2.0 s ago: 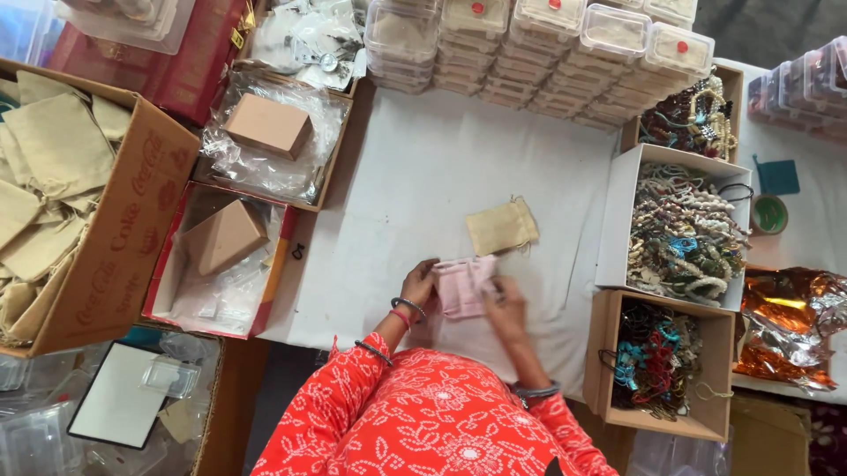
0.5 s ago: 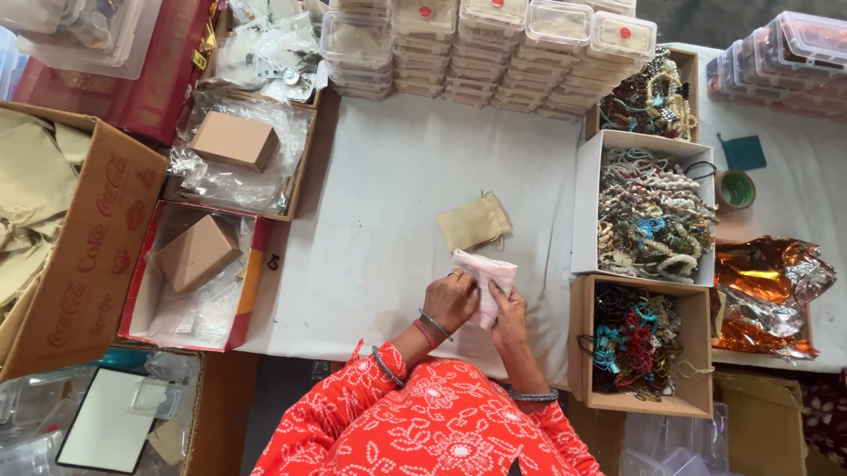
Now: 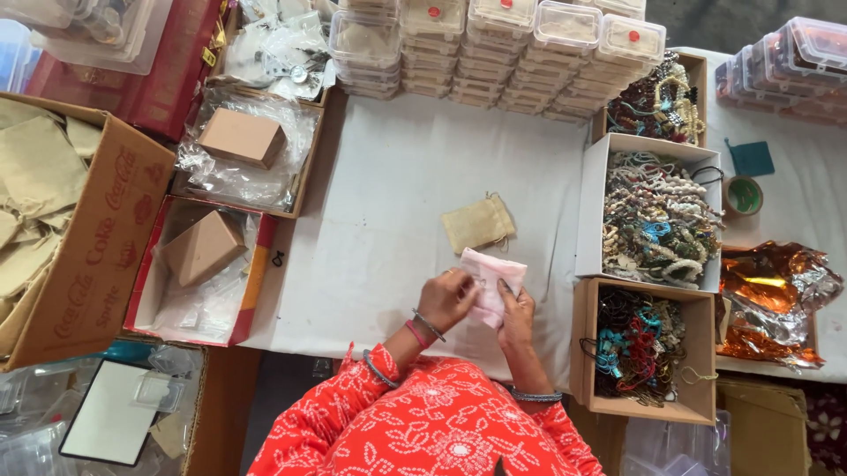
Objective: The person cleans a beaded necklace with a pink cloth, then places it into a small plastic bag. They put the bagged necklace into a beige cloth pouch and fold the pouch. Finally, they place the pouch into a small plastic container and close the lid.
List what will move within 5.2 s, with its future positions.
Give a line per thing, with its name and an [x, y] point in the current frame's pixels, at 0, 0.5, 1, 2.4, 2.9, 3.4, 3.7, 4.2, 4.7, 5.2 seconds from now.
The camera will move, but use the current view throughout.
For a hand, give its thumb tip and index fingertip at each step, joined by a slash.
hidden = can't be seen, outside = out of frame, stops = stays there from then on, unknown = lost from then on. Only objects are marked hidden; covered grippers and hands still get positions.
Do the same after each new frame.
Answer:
pink cloth: [491, 282] [488, 285] [535, 279] hidden hidden [533, 261] [534, 270] [514, 266] [475, 243] [395, 220]
small clear hinged plastic container: hidden hidden hidden hidden hidden hidden hidden [348, 251] [402, 247] [401, 245]
left hand: [476, 287]/[469, 283] [475, 289]/[471, 288] [322, 321]/[320, 314] [126, 352]/[125, 355] [216, 363]/[192, 345] [212, 346]/[213, 342] [183, 388]/[181, 394] [340, 260]/[348, 258] [391, 228]/[395, 229] [391, 235]/[411, 241]
right hand: [501, 282]/[500, 274] [496, 283]/[494, 276] [546, 276]/[547, 270] unknown

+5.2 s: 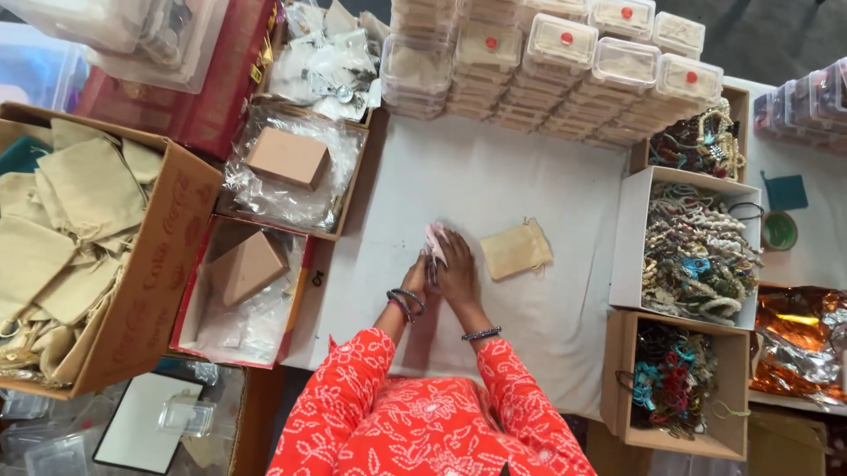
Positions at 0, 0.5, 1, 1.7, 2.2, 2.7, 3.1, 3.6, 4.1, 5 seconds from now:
pink cloth: [435, 242] [429, 243] [489, 301] [493, 299] [493, 289] [462, 241] [459, 238] [449, 250] [450, 274] [461, 256]
beige drawstring pouch: [515, 249] [515, 249] [515, 249] [527, 239] [564, 245] stops
small clear hinged plastic container: [431, 260] [427, 255] [436, 251] [443, 243] [476, 242] [474, 249] [474, 251] [466, 236] [455, 235] [453, 229]
left hand: [423, 250]/[441, 255] [422, 246]/[435, 260] [420, 240]/[428, 238] [437, 244]/[439, 229] [457, 214]/[440, 221] [454, 243]/[453, 228] [445, 234]/[452, 221] [441, 224]/[449, 207] [444, 230]/[440, 207] [447, 231]/[447, 225]
right hand: [442, 265]/[439, 233] [434, 259]/[434, 231] [474, 320]/[478, 292] [544, 239]/[557, 237] [478, 317]/[484, 289] [469, 257]/[470, 229] [462, 261]/[460, 233] [455, 266]/[445, 239] [451, 287]/[448, 266] [465, 266]/[462, 244]

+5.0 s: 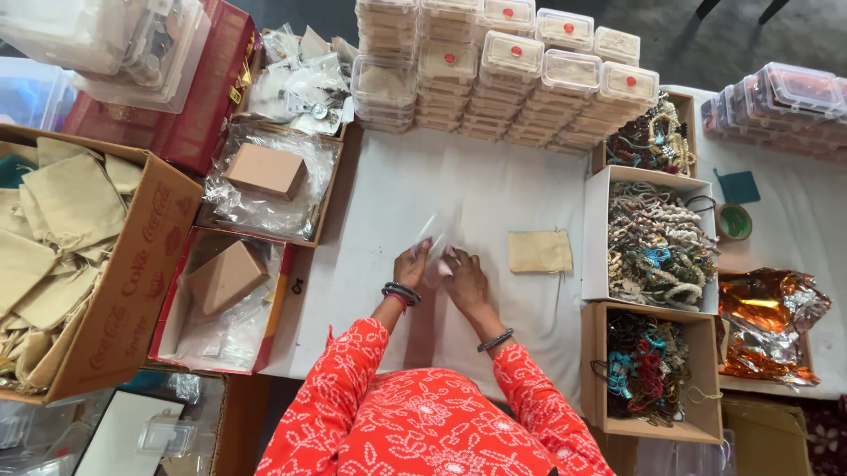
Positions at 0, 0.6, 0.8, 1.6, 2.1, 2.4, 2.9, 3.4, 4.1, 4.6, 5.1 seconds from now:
pink cloth: [443, 267] [445, 257] [449, 252] [456, 252] [429, 255] [423, 278] [445, 259] [476, 267] [484, 262] [478, 258] [438, 281]
small clear hinged plastic container: [434, 242] [425, 243] [435, 238] [424, 241] [423, 227] [428, 240] [444, 227] [436, 242] [439, 251] [448, 255] [424, 236]
left hand: [428, 243]/[429, 239] [415, 230]/[429, 247] [429, 232]/[433, 254] [409, 237]/[435, 239] [407, 224]/[430, 231] [423, 224]/[426, 243] [436, 221]/[449, 231] [418, 224]/[437, 234] [421, 227]/[435, 239] [430, 230]/[446, 239] [400, 233]/[422, 235]
right hand: [448, 277]/[444, 255] [447, 280]/[436, 268] [455, 271]/[446, 253] [452, 263]/[461, 241] [430, 272]/[433, 249] [428, 291]/[412, 277] [434, 278]/[431, 261] [481, 260]/[483, 243] [501, 241]/[480, 227] [493, 248]/[483, 230] [443, 269]/[434, 264]

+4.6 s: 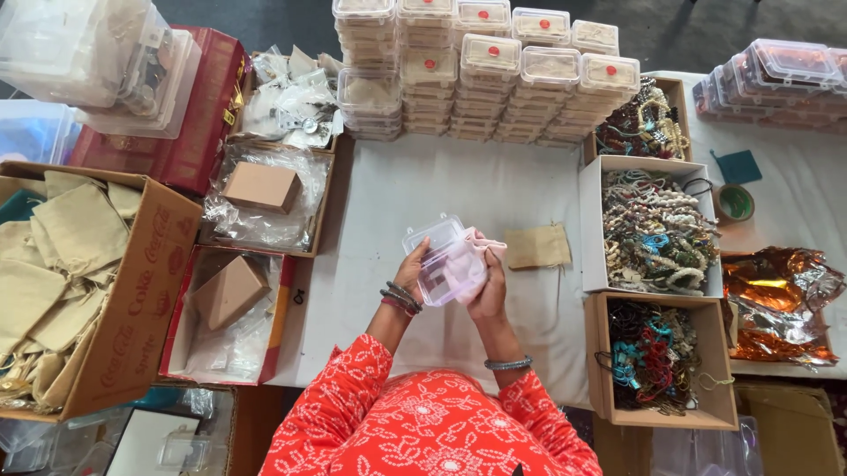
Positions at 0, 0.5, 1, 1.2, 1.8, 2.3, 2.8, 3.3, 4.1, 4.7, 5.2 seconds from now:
pink cloth: [474, 260] [438, 286] [444, 255] [460, 236] [440, 284] [459, 272] [490, 262] [436, 278] [485, 262] [459, 257] [444, 257]
small clear hinged plastic container: [445, 259] [422, 242] [417, 263] [429, 264] [448, 262] [440, 269] [451, 262] [438, 275] [438, 278] [443, 263] [446, 272]
left hand: [426, 235]/[443, 244] [399, 240]/[421, 242] [407, 251]/[424, 253] [412, 253]/[426, 258] [439, 264]/[458, 263] [442, 268]/[454, 274] [423, 274]/[439, 247] [427, 285]/[430, 248] [429, 265]/[425, 260] [426, 251]/[451, 254] [429, 254]/[448, 268]
right hand: [488, 250]/[477, 233] [441, 273]/[432, 270] [442, 275]/[433, 248] [460, 253]/[459, 226] [437, 306]/[424, 287] [463, 286]/[453, 266] [487, 269]/[494, 249] [442, 288]/[443, 262] [481, 259]/[473, 248] [456, 272]/[453, 242] [455, 274]/[448, 248]

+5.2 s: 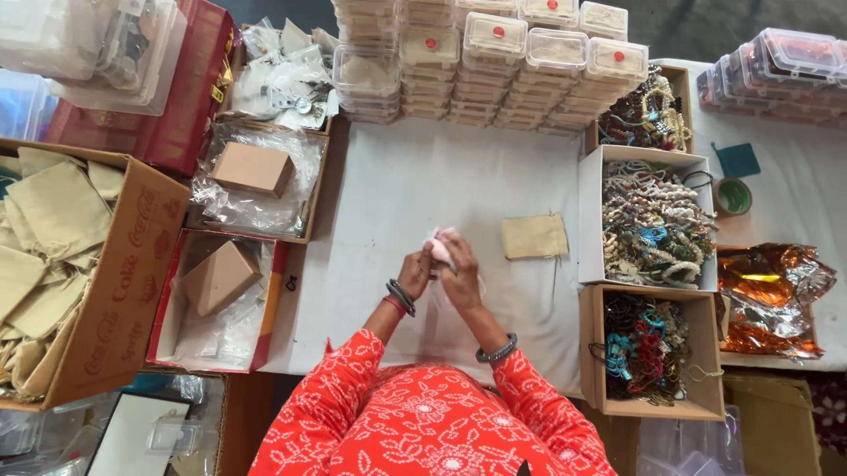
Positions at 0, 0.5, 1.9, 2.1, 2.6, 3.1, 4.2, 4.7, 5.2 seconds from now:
pink cloth: [442, 247] [463, 254] [434, 277] [444, 256] [442, 292] [544, 294] [538, 300] stops
small clear hinged plastic container: [443, 262] [448, 267] [435, 240] [436, 234] [442, 230] [445, 240] [461, 227] stops
left hand: [426, 244]/[445, 258] [445, 248]/[450, 260] [423, 236]/[428, 222] [433, 237]/[440, 229] [439, 231]/[442, 219] [434, 220]/[439, 217] [443, 271]/[441, 249] [451, 276]/[447, 248] [450, 277]/[446, 248]
right hand: [453, 264]/[446, 238] [469, 263]/[464, 243] [436, 293]/[427, 270] [447, 276]/[442, 254] [440, 278]/[431, 265] [526, 313]/[534, 284] [554, 239]/[581, 233] [567, 232]/[580, 234] [547, 223]/[563, 225]

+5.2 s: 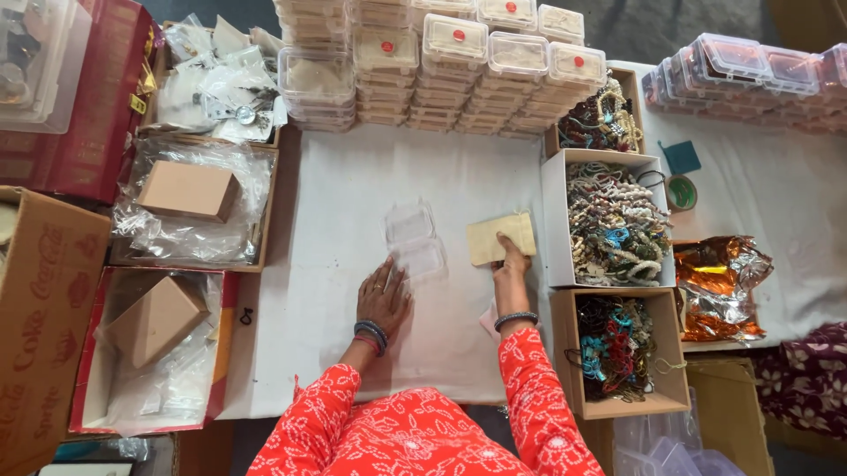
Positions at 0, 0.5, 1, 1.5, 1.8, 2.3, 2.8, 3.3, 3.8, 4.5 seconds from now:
beige drawstring pouch: [500, 238] [487, 257] [468, 267] [469, 268] [458, 264] [403, 272] [422, 262] [406, 273] stops
left hand: [407, 296]/[401, 266] [409, 297]/[402, 270] [408, 297]/[403, 270] [399, 289]/[401, 273] [395, 288]/[398, 285] [388, 287]/[391, 274] [402, 291]/[396, 266] [405, 289]/[400, 266] [402, 286]/[402, 271] [413, 298]/[416, 269]
right hand: [501, 233]/[515, 234] [488, 253]/[502, 243] [466, 287]/[472, 261] [466, 277]/[492, 270] [458, 273]/[471, 264] [424, 274]/[421, 262] [446, 257]/[436, 250] [426, 275]/[420, 257] [428, 290]/[421, 274] [418, 299]/[418, 273]

